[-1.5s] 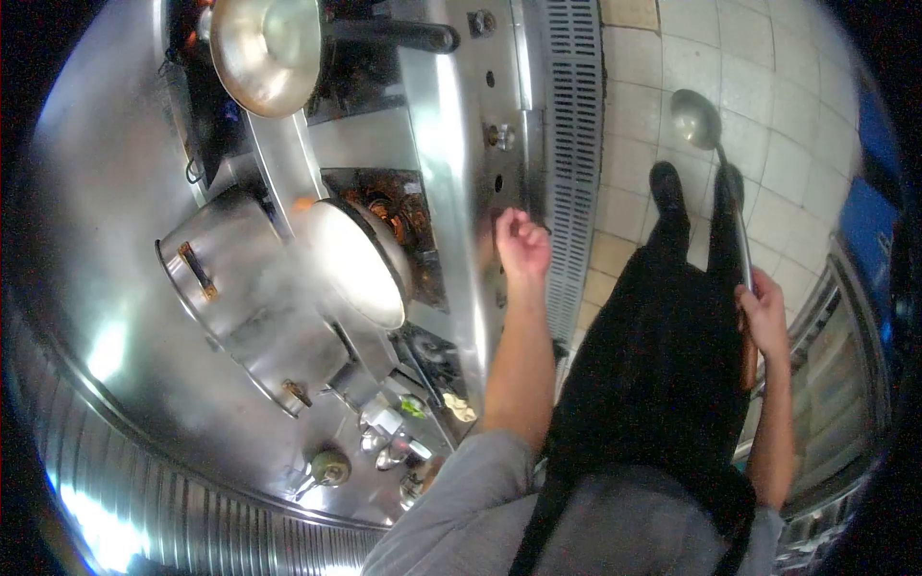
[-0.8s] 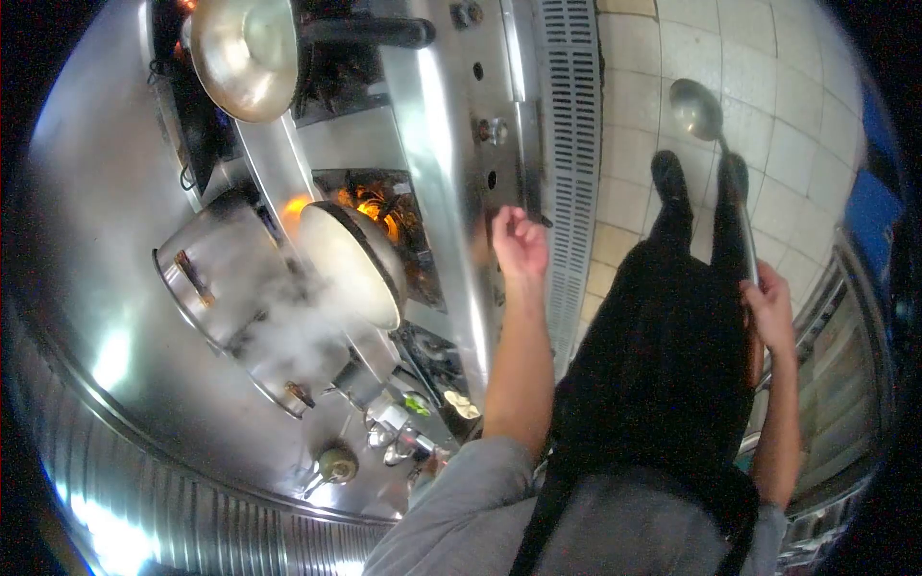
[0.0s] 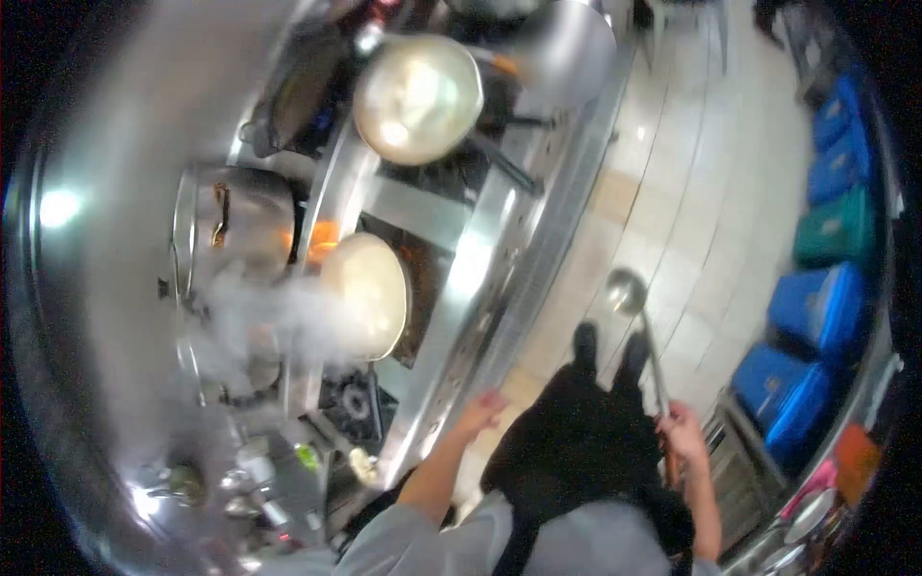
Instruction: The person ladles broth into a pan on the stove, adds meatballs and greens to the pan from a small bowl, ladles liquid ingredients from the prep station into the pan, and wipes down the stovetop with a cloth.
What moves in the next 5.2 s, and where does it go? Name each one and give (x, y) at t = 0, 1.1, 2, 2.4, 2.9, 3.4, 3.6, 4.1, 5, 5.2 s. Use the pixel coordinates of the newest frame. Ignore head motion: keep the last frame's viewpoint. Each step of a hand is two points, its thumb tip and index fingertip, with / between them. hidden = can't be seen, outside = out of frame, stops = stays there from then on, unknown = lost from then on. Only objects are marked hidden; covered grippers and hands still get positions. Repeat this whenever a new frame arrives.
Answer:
long steel ladle: (647, 331) (425, 374) (324, 306) (355, 286) (349, 350) (310, 273) (314, 239) (285, 240) (341, 298) (347, 297)
left hand: (506, 402)/(496, 392) (467, 469)/(474, 460) (477, 488)/(481, 485) (552, 475)/(552, 466) (510, 483)/(514, 478) (494, 483)/(496, 478) (375, 511)/(383, 496) outside outside outside
right hand: (660, 421)/(656, 412) (499, 526)/(499, 497) (408, 386)/(405, 371) (423, 325)/(419, 312) (392, 379)/(399, 372) (410, 380)/(398, 351) (429, 343)/(420, 319) (396, 348)/(394, 323) (411, 318)/(410, 301) (416, 312)/(411, 296)

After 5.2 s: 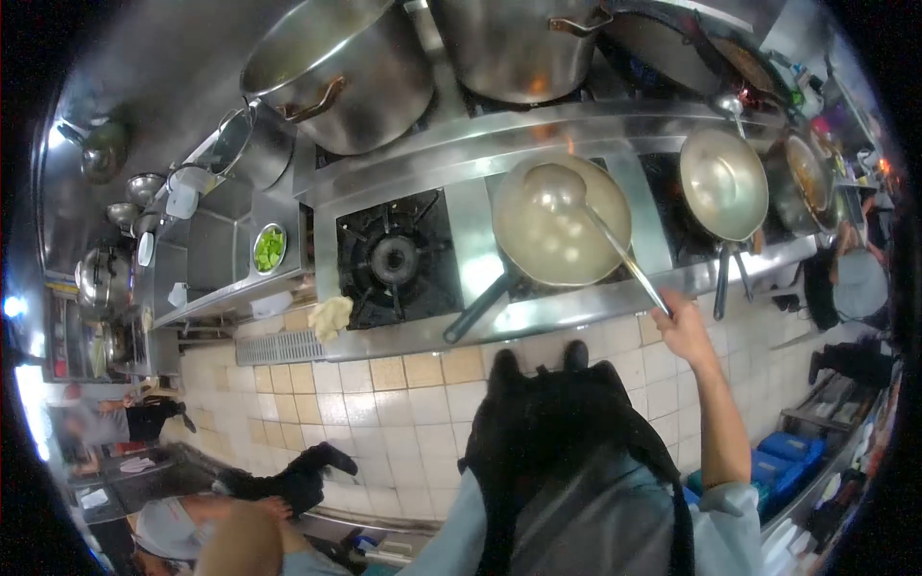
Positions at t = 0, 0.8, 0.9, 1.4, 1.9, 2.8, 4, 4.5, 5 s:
long steel ladle: (599, 223) (594, 204) (571, 216) (476, 352) (484, 402) (521, 295) (636, 190) (646, 200) (651, 231)
right hand: (658, 312)/(658, 296) (758, 339)/(751, 305) (776, 350)/(771, 302) (798, 518)/(795, 430) unknown

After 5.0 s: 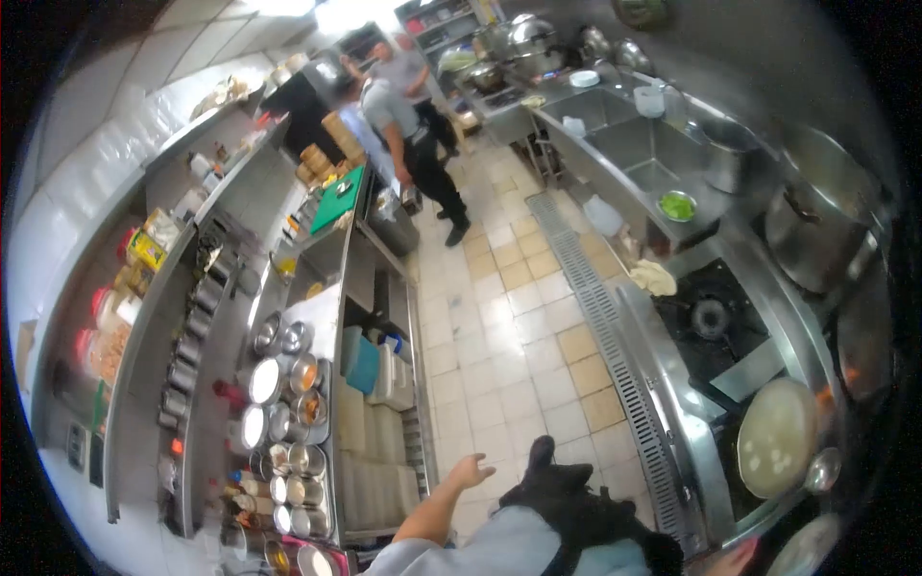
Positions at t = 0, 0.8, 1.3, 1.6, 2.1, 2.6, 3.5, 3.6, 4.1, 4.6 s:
left hand: (495, 470)/(483, 456) (426, 438)/(433, 431) (465, 342)/(467, 338) (475, 342)/(474, 340) (513, 265)/(511, 271) (660, 301)/(670, 299) (711, 383)/(725, 367) (713, 374)/(727, 358) (658, 213)/(656, 216) (669, 208)/(666, 211)
right hand: (747, 541)/(755, 536) (547, 402)/(555, 393) (585, 351)/(589, 346) (617, 324)/(618, 325) (586, 343)/(591, 346) (573, 409)/(580, 413) (551, 480)/(557, 484) (554, 479)/(560, 483) (598, 458)/(604, 462) (573, 496)/(576, 501)

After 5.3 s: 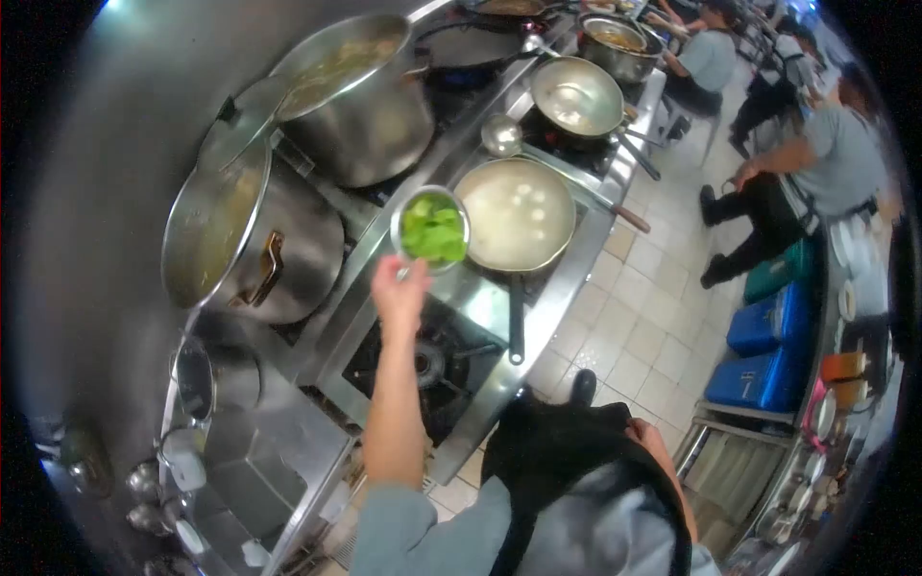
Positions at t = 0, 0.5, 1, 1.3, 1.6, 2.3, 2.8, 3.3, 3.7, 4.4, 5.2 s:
small steel bowl: (431, 230) (545, 182) (700, 392) (738, 415) (765, 459) outside outside outside outside hidden outside
left hand: (420, 263)/(413, 260) (532, 216)/(517, 212) (683, 416)/(686, 407) (730, 423)/(733, 412) (759, 462)/(763, 454) outside outside outside outside unknown
right hand: (629, 431)/(631, 421) (638, 471)/(638, 465) (679, 530)/(675, 529) (643, 564)/(638, 562) outside outside outside outside outside outside outside

